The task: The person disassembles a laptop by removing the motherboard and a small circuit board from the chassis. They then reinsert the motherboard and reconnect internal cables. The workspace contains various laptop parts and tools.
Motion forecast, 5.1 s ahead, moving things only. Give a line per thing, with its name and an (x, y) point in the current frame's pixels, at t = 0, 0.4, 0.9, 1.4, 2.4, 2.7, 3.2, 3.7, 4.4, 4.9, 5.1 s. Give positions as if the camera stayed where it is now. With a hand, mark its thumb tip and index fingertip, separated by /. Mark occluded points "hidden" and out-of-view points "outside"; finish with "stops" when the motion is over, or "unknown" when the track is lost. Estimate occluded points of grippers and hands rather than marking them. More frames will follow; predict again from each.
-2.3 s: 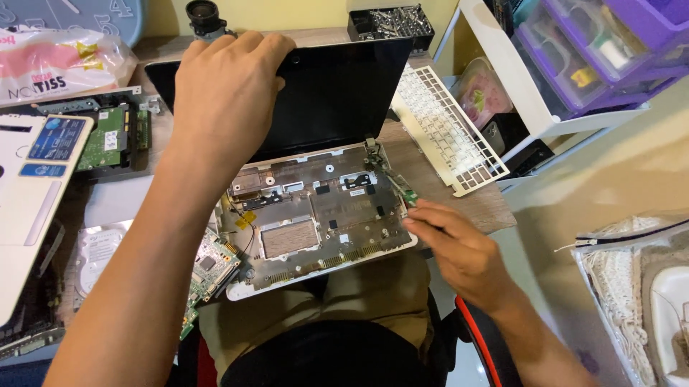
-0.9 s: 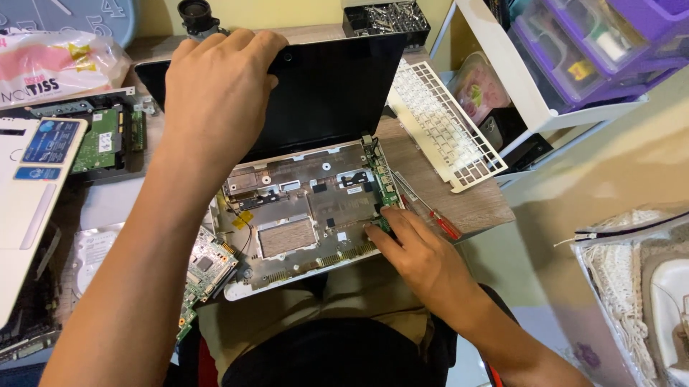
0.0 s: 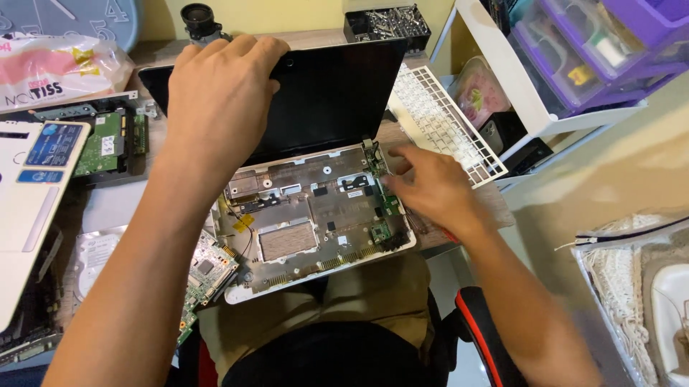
open laptop with black screen: (304, 144) (301, 146) (302, 146) (302, 143) (299, 145) (296, 147) (297, 147) (297, 145) (297, 144) (261, 128) (262, 130)
green motherboard with fan: (208, 273) (208, 273) (208, 273) (208, 273) (179, 266) (181, 269) (159, 256) (168, 246) (240, 238) (308, 208) (305, 212)
small narrow green circuit board: (388, 202) (385, 212) (385, 204) (387, 203) (374, 205) stops
left hand: (268, 85)/(275, 56) (264, 85)/(275, 55) (267, 84)/(274, 56) (266, 82)/(275, 48) (141, 258)/(136, 254) (161, 272)/(136, 244) (142, 244)/(106, 189) (151, 207)/(129, 191) (216, 186)/(220, 163) (320, 146)/(319, 145) (326, 162)/(333, 145)
right hand: (384, 180)/(391, 152) (375, 183)/(390, 162) (384, 166)/(371, 147) (388, 164)/(371, 151) (381, 169)/(371, 152) (379, 170)/(373, 152) (381, 169)/(372, 152) (381, 168)/(372, 152) (383, 168)/(371, 153) (381, 168)/(374, 158) (381, 165)/(372, 159)

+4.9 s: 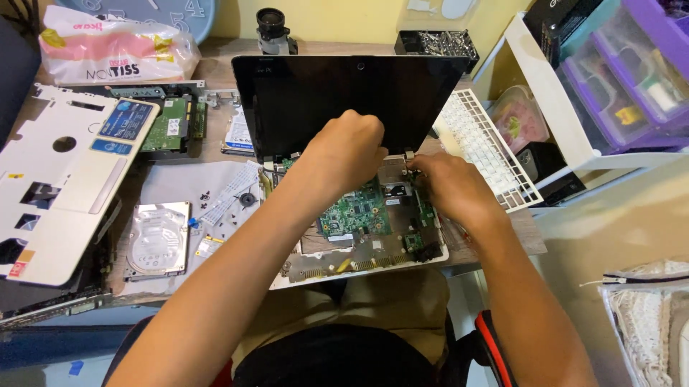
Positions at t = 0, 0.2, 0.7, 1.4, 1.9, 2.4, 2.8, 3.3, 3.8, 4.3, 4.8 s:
open laptop with black screen: (312, 129) (313, 131) (338, 147) (334, 147) (336, 147) (339, 142) stops
small narrow green circuit board: (424, 213) (424, 213) (424, 213) (424, 213) (424, 213) (424, 213) (422, 198) (466, 191) (458, 190) (451, 191) (439, 197)
left hand: (369, 152)/(368, 151) (375, 167)/(382, 152) (254, 221)/(264, 208) (267, 220)/(274, 200) (261, 98)/(253, 88) (256, 103)/(255, 84) (251, 107)/(254, 86) (254, 106)/(255, 82) (252, 113)/(251, 85) (255, 119)/(254, 91) (257, 120)/(254, 92)
right hand: (420, 181)/(414, 171) (421, 177)/(413, 171) (424, 176)/(412, 166) (415, 185)/(415, 163) (409, 188)/(416, 163) (407, 192)/(424, 157) (397, 249)/(403, 222) (488, 203)/(491, 195) (465, 216)/(466, 214) (457, 226)/(455, 219) (433, 235)/(432, 231)

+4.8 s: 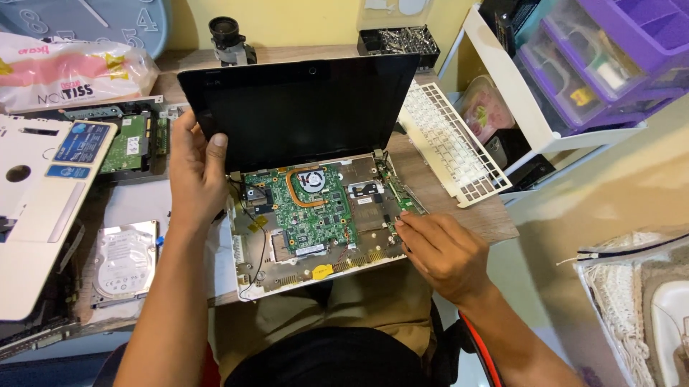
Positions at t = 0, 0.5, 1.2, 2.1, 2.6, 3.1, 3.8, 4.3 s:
small narrow green circuit board: (401, 195) (395, 200) (395, 200) (390, 215) stops
left hand: (216, 133)/(209, 105) (214, 132)/(210, 106) (216, 135)/(211, 106) (213, 134)/(208, 105) (220, 132)/(209, 101) (239, 139)/(216, 111) (216, 128)/(209, 83) (215, 135)/(203, 88)
right hand: (404, 232)/(403, 228) (396, 235)/(393, 234) (395, 249)/(391, 236) (384, 190)/(397, 178) (384, 190)/(391, 160) (382, 188)/(388, 167) stops

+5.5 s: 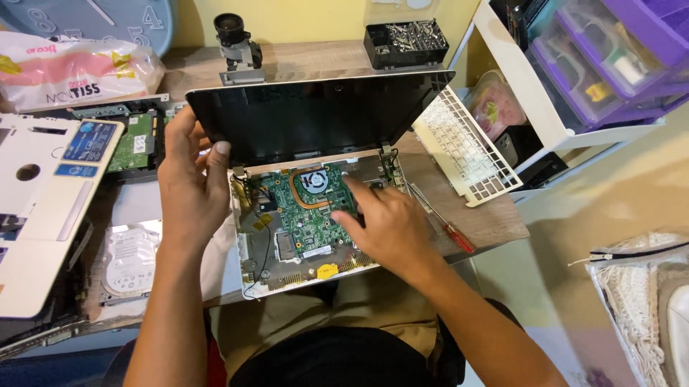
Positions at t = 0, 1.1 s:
right hand: (337, 215)/(345, 181) (359, 206)/(358, 187)

